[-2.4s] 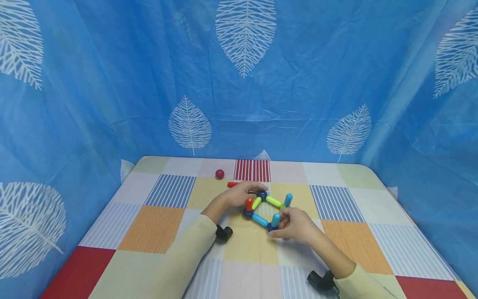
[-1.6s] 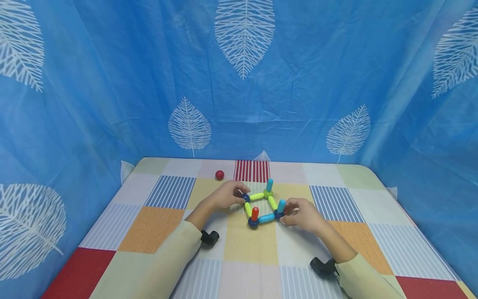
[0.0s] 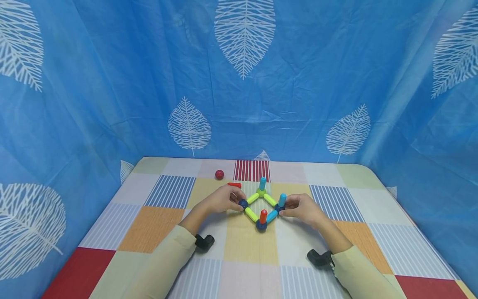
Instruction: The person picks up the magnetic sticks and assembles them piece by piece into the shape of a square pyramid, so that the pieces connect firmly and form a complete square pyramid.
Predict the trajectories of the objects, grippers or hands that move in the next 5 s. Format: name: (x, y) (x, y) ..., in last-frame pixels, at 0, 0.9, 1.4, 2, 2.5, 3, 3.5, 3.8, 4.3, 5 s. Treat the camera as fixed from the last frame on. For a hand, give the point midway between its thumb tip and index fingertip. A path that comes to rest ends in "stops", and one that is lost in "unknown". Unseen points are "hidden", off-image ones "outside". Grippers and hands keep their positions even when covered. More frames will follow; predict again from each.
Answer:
red magnetic stick: (235, 184) (236, 185) (236, 185) (237, 188) (237, 188) (236, 188) (236, 190) (235, 189) (239, 188) (244, 196)
left hand: (246, 207) (238, 184) (241, 187) (240, 191) (240, 191) (240, 191) (240, 192) (240, 193) (242, 191) (247, 195)

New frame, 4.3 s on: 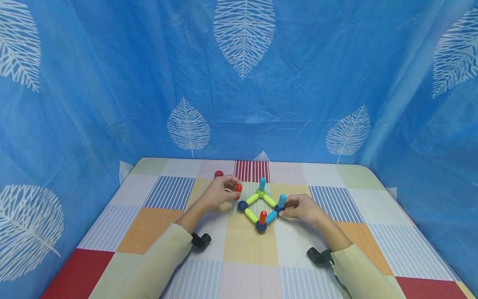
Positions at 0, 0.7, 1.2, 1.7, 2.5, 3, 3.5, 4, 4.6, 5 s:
magnetic stick and ball frame: (262, 207) (262, 207) (262, 208) (262, 206) (260, 202) (253, 198) stops
red magnetic stick: (238, 189) (243, 196) (244, 197) (244, 199) (243, 200) (240, 198) (240, 197) (240, 196) (243, 194) (246, 194)
left hand: (242, 192) (246, 196) (246, 198) (245, 204) (243, 210) (241, 208) (241, 208) (242, 201) (245, 197) (249, 196)
right hand: (282, 211) (282, 211) (282, 211) (283, 207) (268, 224) (268, 212) (267, 211) (269, 204) (265, 197) (263, 197)

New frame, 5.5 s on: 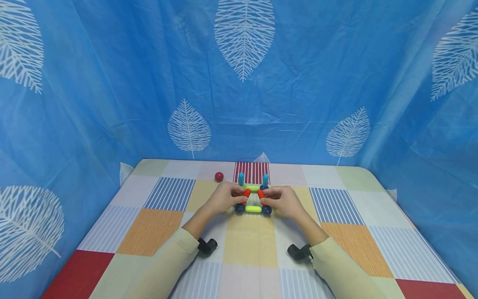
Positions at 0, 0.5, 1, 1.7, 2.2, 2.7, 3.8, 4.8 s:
left hand: (249, 197) (242, 182) (248, 182) (250, 186) (244, 183) (230, 176) (223, 175) (222, 176)
right hand: (262, 198) (270, 181) (264, 183) (262, 188) (266, 187) (271, 190) (268, 207) (267, 211)

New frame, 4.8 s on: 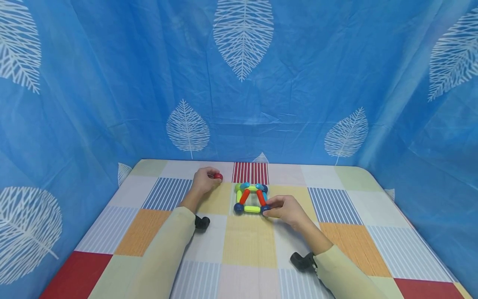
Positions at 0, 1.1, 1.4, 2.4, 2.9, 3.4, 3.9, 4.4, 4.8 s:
red magnetic ball: (218, 177) (222, 178) (228, 179) (244, 179) (250, 184) (251, 185) stops
left hand: (221, 177) (225, 178) (231, 179) (248, 180) (254, 183) (255, 185) (257, 187) (252, 186) (241, 204)

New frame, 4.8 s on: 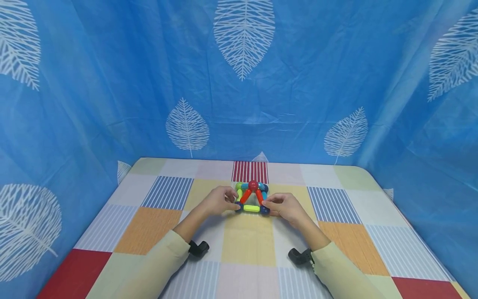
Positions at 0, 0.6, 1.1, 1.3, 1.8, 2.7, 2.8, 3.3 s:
right hand: (264, 204) (265, 194) (263, 195) (262, 196) (264, 201) (265, 206) (265, 205) unknown

